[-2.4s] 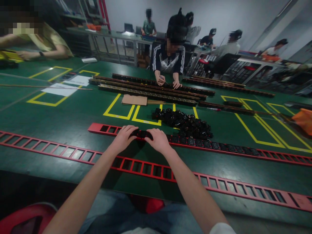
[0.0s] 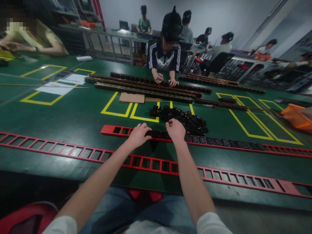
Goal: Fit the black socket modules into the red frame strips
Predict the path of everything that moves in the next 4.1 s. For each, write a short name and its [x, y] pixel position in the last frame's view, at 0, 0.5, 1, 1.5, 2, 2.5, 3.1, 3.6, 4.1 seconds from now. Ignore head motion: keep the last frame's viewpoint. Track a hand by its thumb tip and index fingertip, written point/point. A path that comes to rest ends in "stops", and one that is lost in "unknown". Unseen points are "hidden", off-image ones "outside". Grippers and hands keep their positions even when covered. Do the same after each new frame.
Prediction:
black socket module: [170, 124] [169, 127] [162, 126] [148, 128] [146, 128] [145, 129] [146, 130] [141, 128] [142, 133]
left hand: [150, 137]/[151, 131] [150, 137]/[151, 130] [150, 134]/[151, 125] [145, 133]/[150, 123] [145, 131]/[147, 125] [145, 133]/[144, 128] [147, 134]/[149, 126] [142, 130]/[142, 124] [138, 131]/[145, 125]
right hand: [168, 123]/[169, 123] [168, 128]/[169, 125] [157, 125]/[158, 121] [149, 131]/[147, 125] [152, 129]/[149, 126] [151, 132]/[147, 126] [151, 130]/[148, 128] [163, 126]/[164, 120] [163, 126]/[164, 120]

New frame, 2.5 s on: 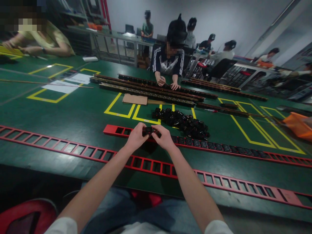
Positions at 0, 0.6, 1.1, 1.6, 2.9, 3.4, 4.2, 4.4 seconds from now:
black socket module: hidden hidden hidden hidden [164, 127] [150, 130] [149, 130] [145, 130]
left hand: [147, 134]/[146, 129] [148, 135]/[151, 127] [144, 131]/[144, 125] [140, 132]/[147, 126] [150, 136]/[153, 132] [146, 134]/[151, 124] [145, 134]/[151, 124] [143, 134]/[148, 126]
right hand: [153, 133]/[150, 127] [153, 131]/[150, 130] [164, 128]/[166, 122] [165, 128]/[166, 122] [164, 129]/[163, 124] [152, 133]/[150, 125] [151, 134]/[152, 133] [148, 136]/[148, 133]

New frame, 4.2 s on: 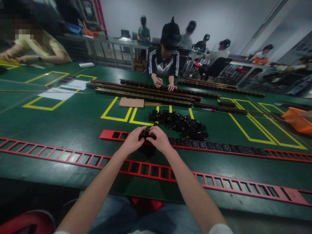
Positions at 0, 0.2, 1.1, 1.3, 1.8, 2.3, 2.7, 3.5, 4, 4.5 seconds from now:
black socket module: [145, 133] [142, 133] [138, 136] stops
left hand: [142, 137]/[147, 127] [140, 137]/[145, 129] [139, 140]/[140, 134] stops
right hand: [147, 137]/[148, 136] [145, 139]/[145, 136] [145, 141]/[141, 137] [144, 141]/[141, 139] [144, 141]/[141, 139] [144, 140]/[141, 139] [144, 140]/[141, 139] [144, 142]/[141, 141] [147, 137]/[145, 134] [150, 133]/[152, 127]

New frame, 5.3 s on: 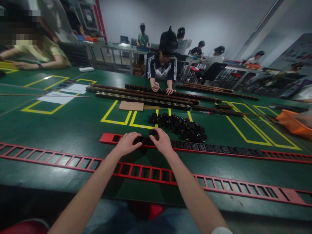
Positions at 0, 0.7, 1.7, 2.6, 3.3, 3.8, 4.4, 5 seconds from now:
black socket module: hidden hidden [139, 134] [137, 136] [133, 133] stops
left hand: [141, 143]/[142, 136] [141, 143]/[142, 137] [138, 136]/[140, 135] [135, 140]/[142, 129] [136, 136]/[136, 129] [134, 133]/[133, 126] [137, 137]/[136, 131] [135, 135]/[135, 124]
right hand: [151, 135]/[152, 128] [164, 133]/[166, 130] [145, 144]/[139, 140] [145, 144]/[139, 140] [149, 139]/[144, 137] stops

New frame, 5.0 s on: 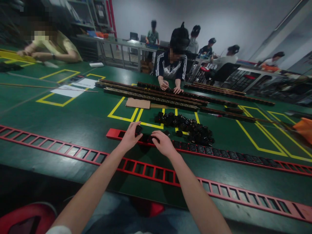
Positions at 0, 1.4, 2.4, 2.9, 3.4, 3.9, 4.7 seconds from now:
black socket module: [138, 130] [138, 131] [138, 130] [138, 133] [139, 136] stops
left hand: [140, 133]/[141, 122] [136, 135]/[142, 126] [137, 134]/[141, 126] [142, 136]/[142, 131] [142, 137]/[142, 135] stops

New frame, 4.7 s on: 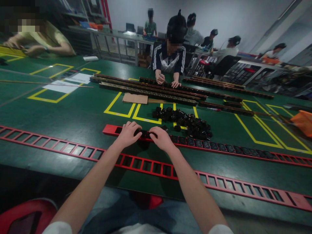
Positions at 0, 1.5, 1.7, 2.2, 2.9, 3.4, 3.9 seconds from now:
left hand: [141, 133]/[141, 130] [136, 128]/[136, 130] [136, 129]/[137, 130] [135, 134]/[137, 130] [132, 134]/[137, 130] [134, 135]/[137, 130] [135, 136]/[137, 130]
right hand: [150, 134]/[148, 134] [151, 135]/[148, 134] [151, 134]/[148, 134] [149, 137]/[149, 132] [148, 138]/[150, 133] [148, 138]/[149, 134] [160, 128]/[160, 124]

